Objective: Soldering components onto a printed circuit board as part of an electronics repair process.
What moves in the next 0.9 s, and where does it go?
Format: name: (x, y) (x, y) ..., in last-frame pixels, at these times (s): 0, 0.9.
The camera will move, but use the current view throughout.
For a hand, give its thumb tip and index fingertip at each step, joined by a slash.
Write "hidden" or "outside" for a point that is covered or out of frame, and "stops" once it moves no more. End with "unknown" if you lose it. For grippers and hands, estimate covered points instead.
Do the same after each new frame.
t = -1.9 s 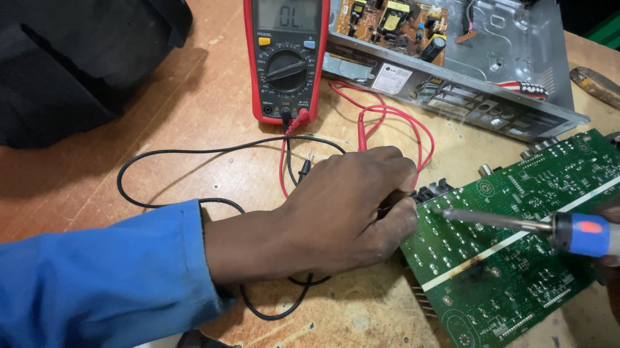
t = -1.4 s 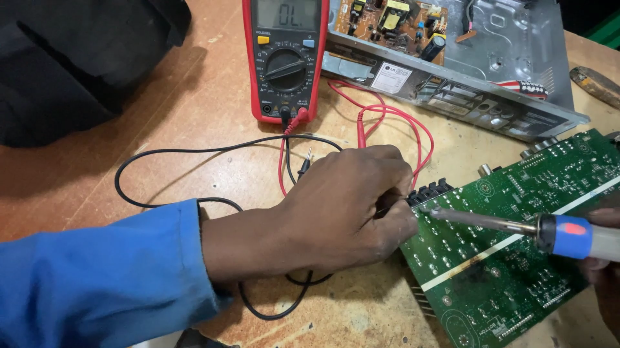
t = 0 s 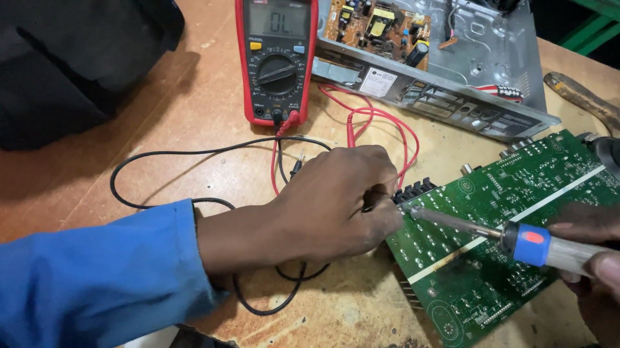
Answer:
right hand: (592, 244)/(545, 230) (597, 241)/(558, 229)

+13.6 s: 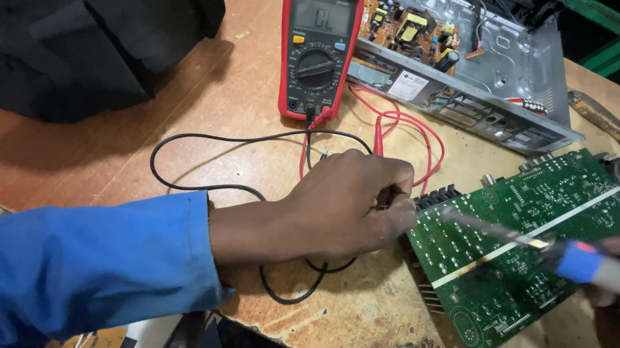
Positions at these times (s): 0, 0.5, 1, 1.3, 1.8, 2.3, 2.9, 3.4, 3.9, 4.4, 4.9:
blue and grey soldering iron: hidden hidden (607, 223) (582, 218) (571, 224) (573, 223) (570, 224) (568, 226) (577, 222) (570, 225) (570, 222)
thin piece of solder wire: (384, 206) (387, 201) (390, 194) (417, 191) (424, 191) stops
left hand: (409, 210)/(393, 210) (408, 207)/(393, 202) (416, 198)/(404, 200) (437, 196)/(423, 202) (445, 195)/(436, 199) (450, 195)/(437, 203) (448, 197)/(436, 204) (451, 198)/(440, 204) (443, 196)/(434, 199) (446, 197)/(431, 200) (445, 198)/(428, 202)

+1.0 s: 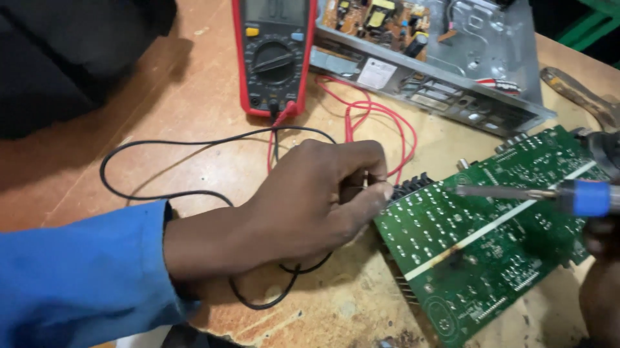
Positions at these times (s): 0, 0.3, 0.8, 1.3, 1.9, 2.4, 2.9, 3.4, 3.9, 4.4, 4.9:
blue and grey soldering iron: (584, 198) (558, 196) (548, 203) (549, 202) (548, 202) (546, 205) (555, 200) (548, 204) (547, 201) (566, 208) (517, 236)
thin piece of solder wire: (358, 188) (387, 183) (396, 181) (397, 184) (396, 183) (397, 185) (393, 182) (393, 182) (393, 183) (369, 196) (344, 210)
left hand: (384, 190)/(374, 193) (407, 187)/(394, 194) (417, 185)/(408, 189) (422, 185)/(410, 193) (419, 186)/(409, 194) (422, 188)/(411, 194) (414, 186)/(406, 189) (417, 186)/(403, 190) (416, 187)/(400, 193) (392, 183)/(378, 190) (361, 216)/(343, 212)
right hand: outside/(616, 200) outside/(594, 187) (615, 197)/(579, 195) (609, 197)/(583, 195) (604, 194)/(576, 191) (600, 195)/(575, 197) (609, 190)/(583, 194) (602, 193)/(571, 192) (601, 191)/(570, 194) (603, 204)/(590, 195) (581, 242)/(544, 218)

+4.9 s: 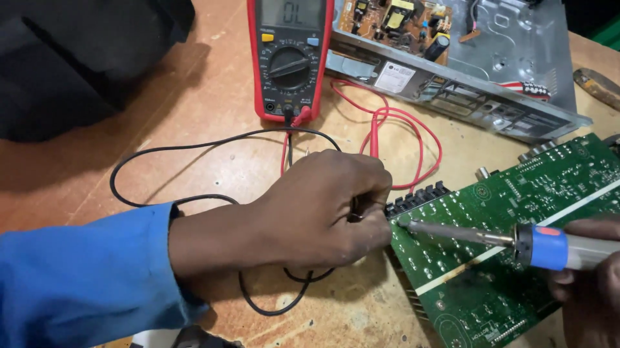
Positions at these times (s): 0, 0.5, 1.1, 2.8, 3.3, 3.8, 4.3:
blue and grey soldering iron: (543, 247) (542, 244) (549, 244) hidden hidden (594, 216) outside
left hand: (378, 223)/(359, 218) (379, 229)/(360, 222) (382, 232)/(360, 224) (376, 230)/(359, 225) (377, 230)/(361, 226) (372, 216)/(354, 213) (341, 179)/(357, 147)
right hand: (616, 258)/(574, 229) (608, 252)/(570, 225) (604, 245)/(575, 223) unknown

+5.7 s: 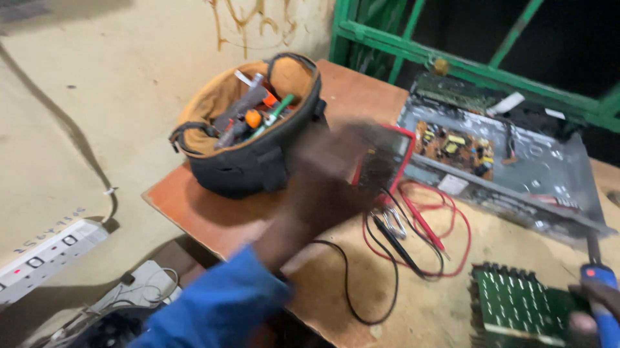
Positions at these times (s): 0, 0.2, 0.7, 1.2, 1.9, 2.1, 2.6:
blue and grey soldering iron: (598, 280) (618, 282) (603, 273) (594, 267) (596, 273) (616, 279) outside
green circuit board: (542, 324) (586, 340) stops
thin copper tube: hidden hidden hidden hidden (540, 271) (530, 263) (543, 280)
left hand: (385, 156)/(382, 136) (283, 102)/(287, 72) (266, 115)/(267, 116) (439, 172)/(455, 190) (537, 246)/(541, 249) (514, 226)/(520, 234) (495, 220)/(496, 218)
right hand: (580, 311)/(569, 287) (598, 316)/(599, 287) (602, 314)/(589, 273) (590, 310)/(584, 272) (551, 314)/(596, 286) (563, 317)/(603, 290) (612, 335)/outside

